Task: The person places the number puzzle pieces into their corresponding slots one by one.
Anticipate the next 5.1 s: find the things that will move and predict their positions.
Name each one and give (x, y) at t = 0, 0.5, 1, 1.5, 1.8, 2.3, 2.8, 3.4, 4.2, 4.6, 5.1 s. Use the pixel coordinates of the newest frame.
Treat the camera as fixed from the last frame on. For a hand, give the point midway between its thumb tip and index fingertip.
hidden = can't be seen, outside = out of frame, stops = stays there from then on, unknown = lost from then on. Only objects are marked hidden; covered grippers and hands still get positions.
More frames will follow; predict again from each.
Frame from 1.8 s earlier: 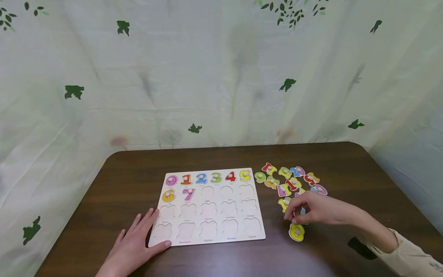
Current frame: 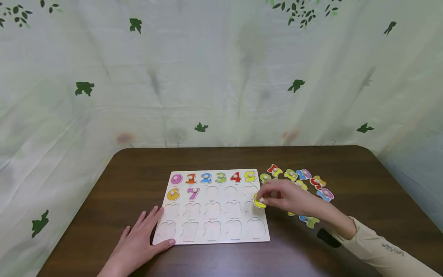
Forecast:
yellow number 8 puzzle piece: (260, 201) (235, 185) (218, 188) (212, 193) stops
right hand: (255, 202) (229, 185) (212, 187) (205, 192) (205, 193) (209, 186) (232, 180) (279, 172) (268, 173) (260, 176) (259, 179)

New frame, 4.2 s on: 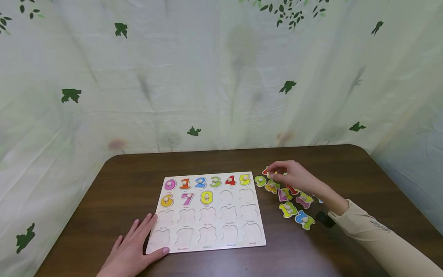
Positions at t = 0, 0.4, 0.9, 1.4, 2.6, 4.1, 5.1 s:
green number 9 puzzle piece: (260, 181) (260, 181) (260, 181) (258, 179) (225, 198) stops
right hand: (262, 176) (254, 178) (254, 181) (251, 180) (219, 197) (255, 184) (310, 179)

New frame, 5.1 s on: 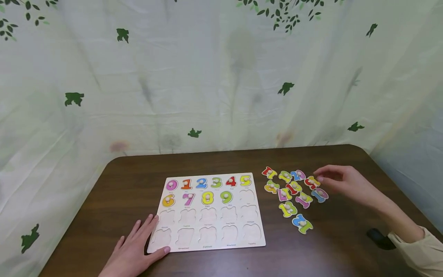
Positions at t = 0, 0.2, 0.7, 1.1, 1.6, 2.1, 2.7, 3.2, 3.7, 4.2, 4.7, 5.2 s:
blue and pink number 10 puzzle piece: (320, 195) (320, 195) (319, 195) (313, 192) (294, 182) (270, 187) (250, 194) (246, 195) stops
right hand: (309, 178) (314, 184) (313, 192) (308, 191) (288, 184) (263, 187) (244, 194) (240, 195) (240, 196) (246, 186) (270, 173) (286, 185)

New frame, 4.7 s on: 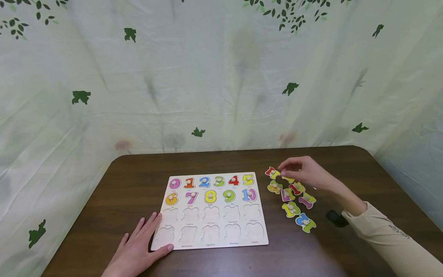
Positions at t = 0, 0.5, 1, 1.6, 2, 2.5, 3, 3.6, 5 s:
yellow and red number 11 puzzle piece: (272, 172) (272, 172) (272, 172) (272, 172) (272, 172) (272, 172) (272, 173) (271, 174) (235, 193)
right hand: (274, 173) (289, 185) (301, 210) (305, 200) (304, 190) (290, 178) (268, 170) (264, 173) (230, 195)

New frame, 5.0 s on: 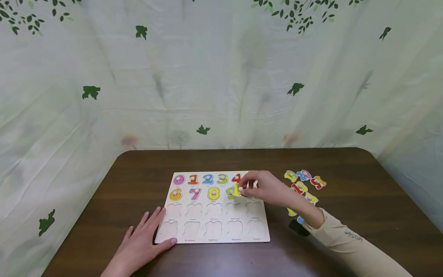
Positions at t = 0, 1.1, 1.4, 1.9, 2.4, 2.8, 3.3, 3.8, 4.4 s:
yellow and red number 11 puzzle piece: (239, 190) (176, 209) stops
right hand: (233, 192) (170, 209) (168, 211) (168, 211) (174, 203) (183, 200) (219, 191) (258, 184) (295, 203)

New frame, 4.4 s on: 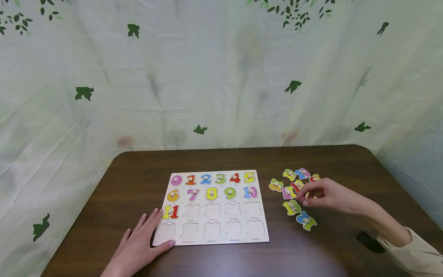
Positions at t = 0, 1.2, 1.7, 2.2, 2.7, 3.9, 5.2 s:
green and blue number 12 puzzle piece: (306, 221) (299, 221) (272, 207) (236, 203) (205, 205) (191, 210) (192, 211)
right hand: (294, 202) (292, 220) (267, 208) (231, 204) (199, 206) (186, 211) (214, 195)

